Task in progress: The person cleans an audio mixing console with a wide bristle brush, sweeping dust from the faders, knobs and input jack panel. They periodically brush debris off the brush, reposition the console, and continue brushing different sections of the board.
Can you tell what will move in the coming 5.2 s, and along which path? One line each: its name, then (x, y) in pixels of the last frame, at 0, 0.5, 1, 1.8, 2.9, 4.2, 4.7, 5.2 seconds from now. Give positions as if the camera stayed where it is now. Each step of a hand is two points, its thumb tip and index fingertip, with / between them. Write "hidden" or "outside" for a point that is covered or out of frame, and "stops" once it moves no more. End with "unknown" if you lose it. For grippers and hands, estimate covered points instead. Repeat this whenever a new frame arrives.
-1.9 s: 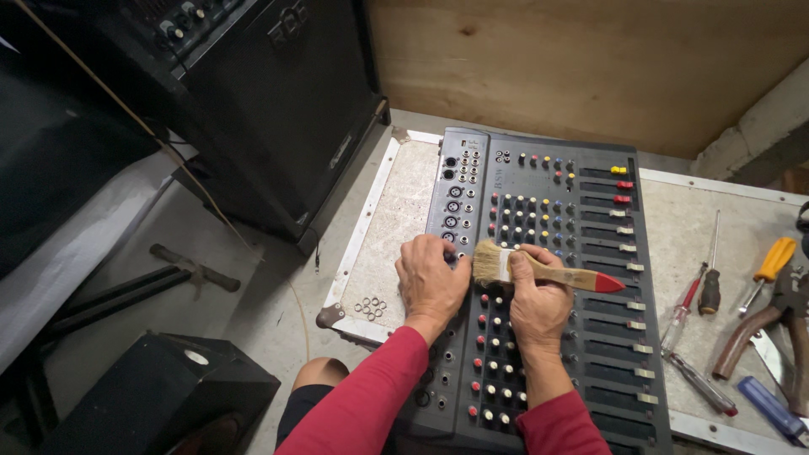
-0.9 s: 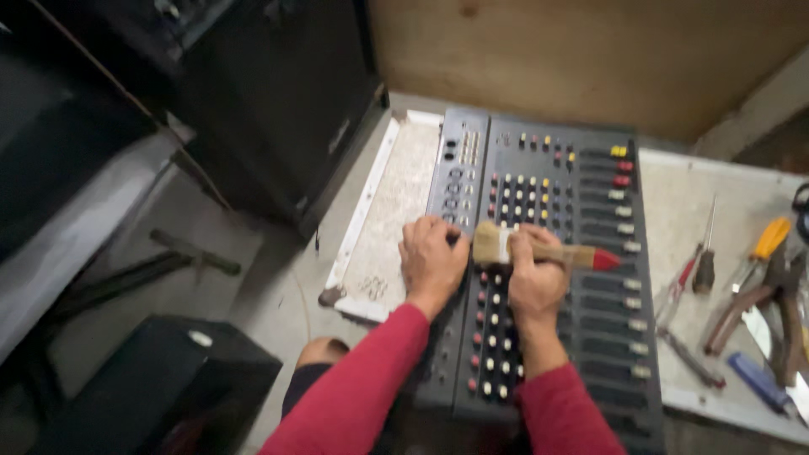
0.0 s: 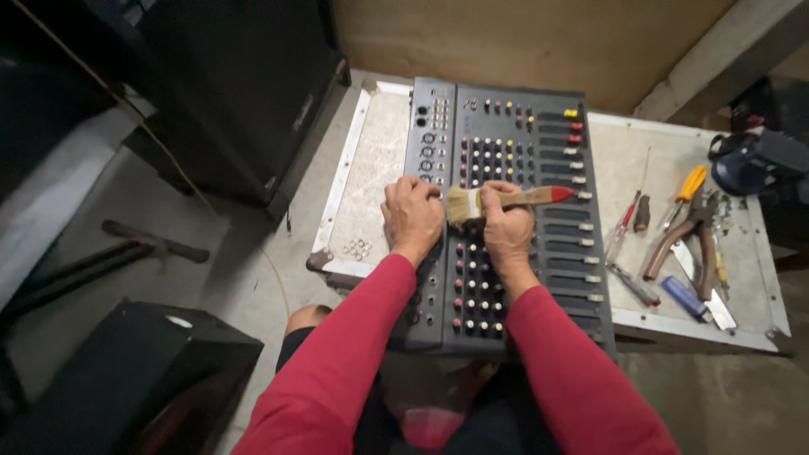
right hand: (482, 177)/(485, 175) (500, 174)/(508, 169) (495, 178)/(500, 172) (494, 186)/(498, 180) (497, 187)/(496, 183) stops

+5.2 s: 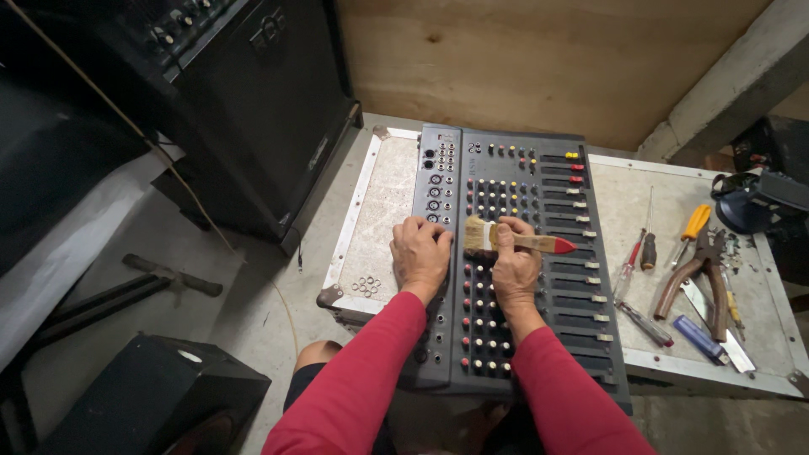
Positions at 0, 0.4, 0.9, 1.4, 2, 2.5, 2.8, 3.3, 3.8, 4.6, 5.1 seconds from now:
left hand: (451, 234)/(445, 233) (450, 234)/(448, 234) (452, 232)/(448, 232) (450, 240)/(442, 247) (449, 236)/(443, 233) (436, 243)/(444, 231) (433, 242)/(439, 234) (443, 238)/(444, 233) (439, 233)/(440, 227) (444, 239)/(444, 226) (449, 233)/(448, 228)

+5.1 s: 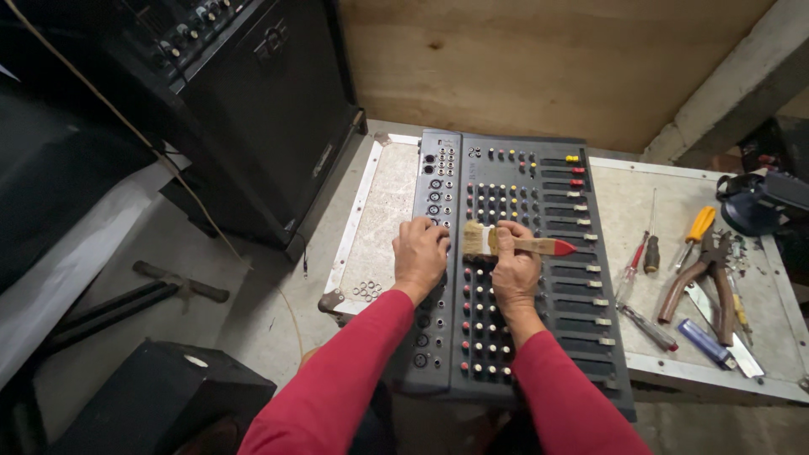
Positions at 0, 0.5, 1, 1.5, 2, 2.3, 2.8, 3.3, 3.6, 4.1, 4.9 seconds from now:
wooden bristle brush with red tip: (514, 244) (518, 243) (490, 258) (586, 322) (591, 380) (488, 422) outside outside outside outside (508, 452)
dark gray audio mixing console: (508, 255) (508, 255) (508, 255) (508, 255) (508, 256) (507, 259) (509, 258) (507, 286) (516, 313) (524, 317) (524, 318)
left hand: (451, 236)/(450, 232) (435, 223)/(430, 220) (375, 262)/(369, 260) (412, 299)/(391, 301) (423, 306)/(419, 328) (433, 304)/(401, 308) (461, 333)/(399, 286) (453, 378)/(393, 325) (466, 430)/(403, 368) (457, 430)/(409, 380) (457, 287)/(458, 281)
right hand: (502, 224)/(499, 221) (500, 225)/(498, 223) (516, 214)/(510, 209) (593, 282)/(598, 272) (576, 314)/(581, 302) (528, 327)/(512, 297) (583, 351)/(639, 334) (592, 395)/(640, 374) (618, 431)/(647, 410) (635, 433)/(680, 418) (519, 407)/(541, 376)

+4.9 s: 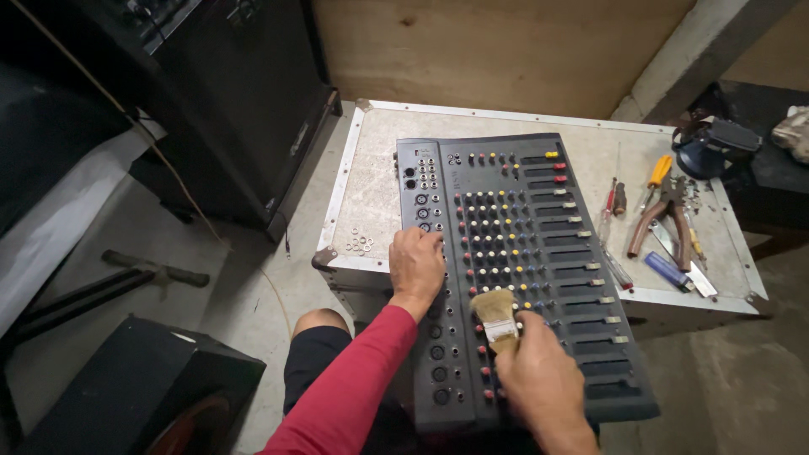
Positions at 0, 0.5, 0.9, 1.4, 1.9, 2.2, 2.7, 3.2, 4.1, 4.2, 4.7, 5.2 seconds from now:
wooden bristle brush with red tip: (504, 341) (526, 284) (534, 256) (531, 243) stops
dark gray audio mixing console: (508, 265) (508, 265) (508, 265) (508, 265) (508, 265) (508, 265) (508, 265) (505, 248) stops
left hand: (443, 240)/(444, 234) (440, 242)/(442, 237) (436, 242)/(438, 240) (433, 260)/(436, 243) (431, 265)/(433, 252) (429, 264)/(422, 242) (423, 297)/(403, 296) (422, 274)/(401, 285) (448, 238)/(435, 216) (445, 240)/(435, 221) (443, 243)/(431, 216) (444, 243)/(436, 222)
right hand: (507, 342)/(525, 313) (526, 276)/(541, 265) (538, 242)/(555, 229) (443, 271)/(457, 242) (441, 274)/(454, 241) (440, 272)/(459, 244) (439, 270)/(457, 239) (441, 250)/(457, 224) (447, 259)/(451, 225) (446, 258)/(453, 224) (445, 258)/(453, 231) (443, 258)/(449, 225)

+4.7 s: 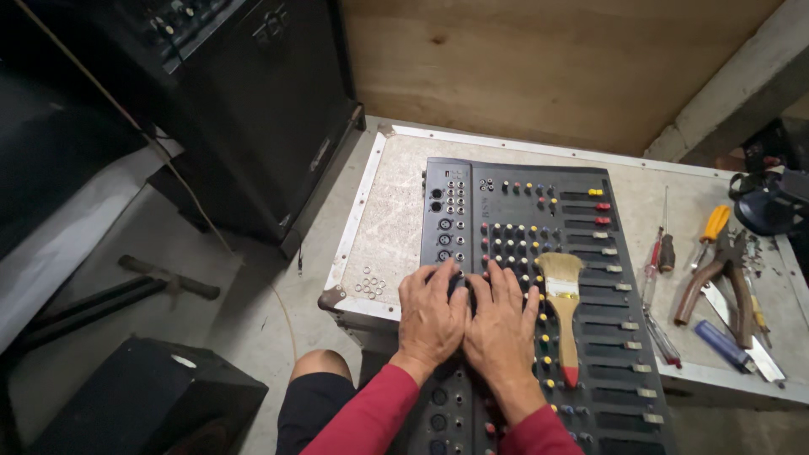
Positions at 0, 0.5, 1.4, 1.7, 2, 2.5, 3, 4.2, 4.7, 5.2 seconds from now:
left hand: (463, 292)/(451, 261) (464, 293)/(456, 268) (463, 291)/(455, 275) (464, 290)/(451, 265) (474, 291)/(452, 256) (470, 292)/(454, 271) (472, 295)/(454, 269) (464, 286)/(456, 270) (463, 286)/(457, 271) (447, 285)/(445, 264)

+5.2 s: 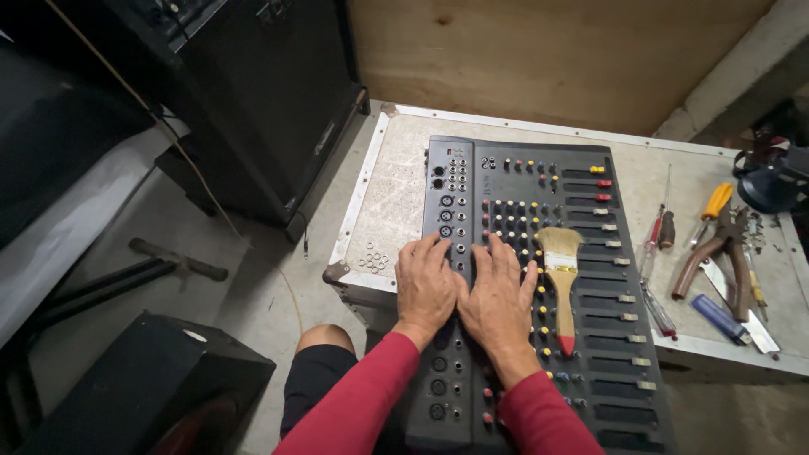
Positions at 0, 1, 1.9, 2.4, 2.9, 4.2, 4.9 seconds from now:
wooden bristle brush with red tip: (561, 278) (561, 278) (561, 278) (561, 278) (561, 278) (561, 278) (557, 262)
left hand: (449, 263)/(447, 242) (464, 263)/(457, 247) (462, 264)/(455, 243) (458, 265)/(453, 248) (461, 264)/(455, 248) (462, 237)/(463, 233) (464, 288)/(463, 287)
right hand: (457, 278)/(478, 247) (458, 280)/(470, 249) (456, 283)/(469, 249) (456, 280)/(474, 246) (455, 281)/(468, 247) (467, 278)/(475, 257) (548, 296)/(557, 274)

